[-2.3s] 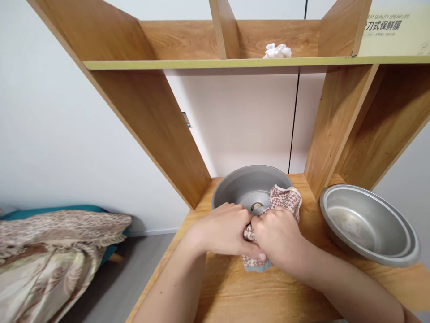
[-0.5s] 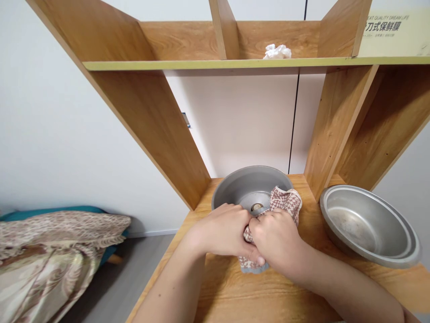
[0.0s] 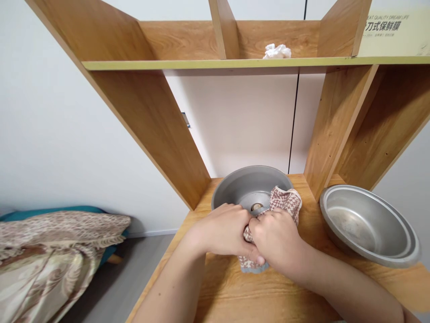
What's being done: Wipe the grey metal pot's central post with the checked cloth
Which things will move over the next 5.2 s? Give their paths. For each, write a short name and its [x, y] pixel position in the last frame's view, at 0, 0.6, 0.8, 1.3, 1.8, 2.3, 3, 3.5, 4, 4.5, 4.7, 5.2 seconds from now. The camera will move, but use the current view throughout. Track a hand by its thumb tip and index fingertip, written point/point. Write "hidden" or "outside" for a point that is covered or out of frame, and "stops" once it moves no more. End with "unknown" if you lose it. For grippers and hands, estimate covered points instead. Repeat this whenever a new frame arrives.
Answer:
right hand: [255, 246]/[256, 235] [254, 244]/[256, 234] [254, 244]/[256, 233] [255, 244]/[257, 233] [256, 244]/[256, 233] [256, 246]/[256, 234] [252, 242]/[267, 236] [256, 238]/[259, 232] [255, 233]/[254, 234] [252, 239]/[260, 236] [252, 240]/[265, 238] [253, 234]/[255, 234]

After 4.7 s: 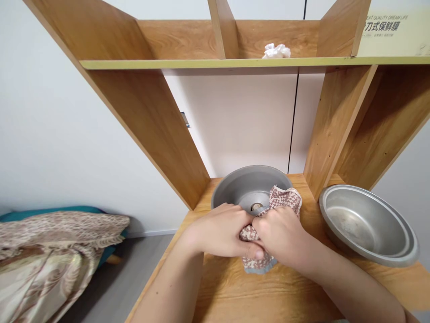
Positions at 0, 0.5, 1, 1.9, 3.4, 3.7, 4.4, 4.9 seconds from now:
left hand: [262, 257]/[241, 243] [258, 267]/[240, 246] [260, 264]/[239, 246] [258, 263]/[240, 246] [258, 263]/[242, 246] [255, 264]/[243, 249] [261, 260]/[239, 244] [261, 245]/[242, 243]
right hand: [252, 240]/[265, 238] [253, 234]/[254, 234] [252, 239]/[257, 236] [253, 240]/[255, 234] [255, 237]/[255, 234] [254, 236]/[253, 235] [251, 239]/[262, 237] [250, 268]/[258, 226]

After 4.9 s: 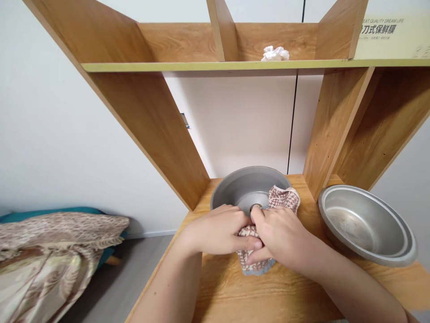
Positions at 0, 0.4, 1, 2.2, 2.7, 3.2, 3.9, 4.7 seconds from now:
left hand: [260, 245]/[241, 243] [250, 243]/[260, 224] [247, 241]/[264, 216] [261, 243]/[246, 240] [247, 251]/[246, 240] [262, 259]/[250, 237] [261, 259]/[250, 234] [265, 255]/[250, 235]
right hand: [248, 268]/[257, 226] [242, 245]/[252, 234] [244, 244]/[247, 233] [248, 243]/[259, 238] [249, 233]/[250, 235] [248, 240]/[257, 236] [250, 246]/[252, 237] [253, 239]/[260, 236]

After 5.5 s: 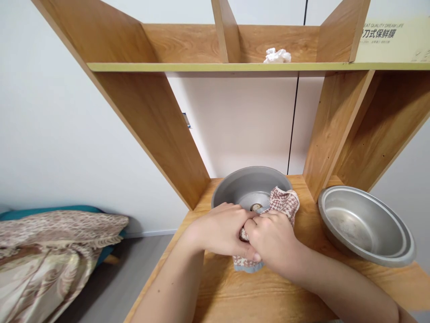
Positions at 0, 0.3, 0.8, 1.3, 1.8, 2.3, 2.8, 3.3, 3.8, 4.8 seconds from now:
left hand: [257, 261]/[251, 236] [255, 259]/[250, 236] [254, 257]/[250, 238] [258, 261]/[249, 237] [262, 256]/[250, 235] [262, 251]/[248, 234] [265, 254]/[247, 237] [270, 261]/[247, 240] [271, 260]/[252, 233] [268, 255]/[244, 243]
right hand: [250, 236]/[252, 235] [248, 235]/[250, 236] [248, 232]/[249, 237] [250, 243]/[252, 235] [250, 242]/[255, 236] [251, 239]/[262, 238] [252, 241]/[258, 235] [254, 239]/[260, 236] [254, 245]/[259, 237] [254, 238]/[261, 233]

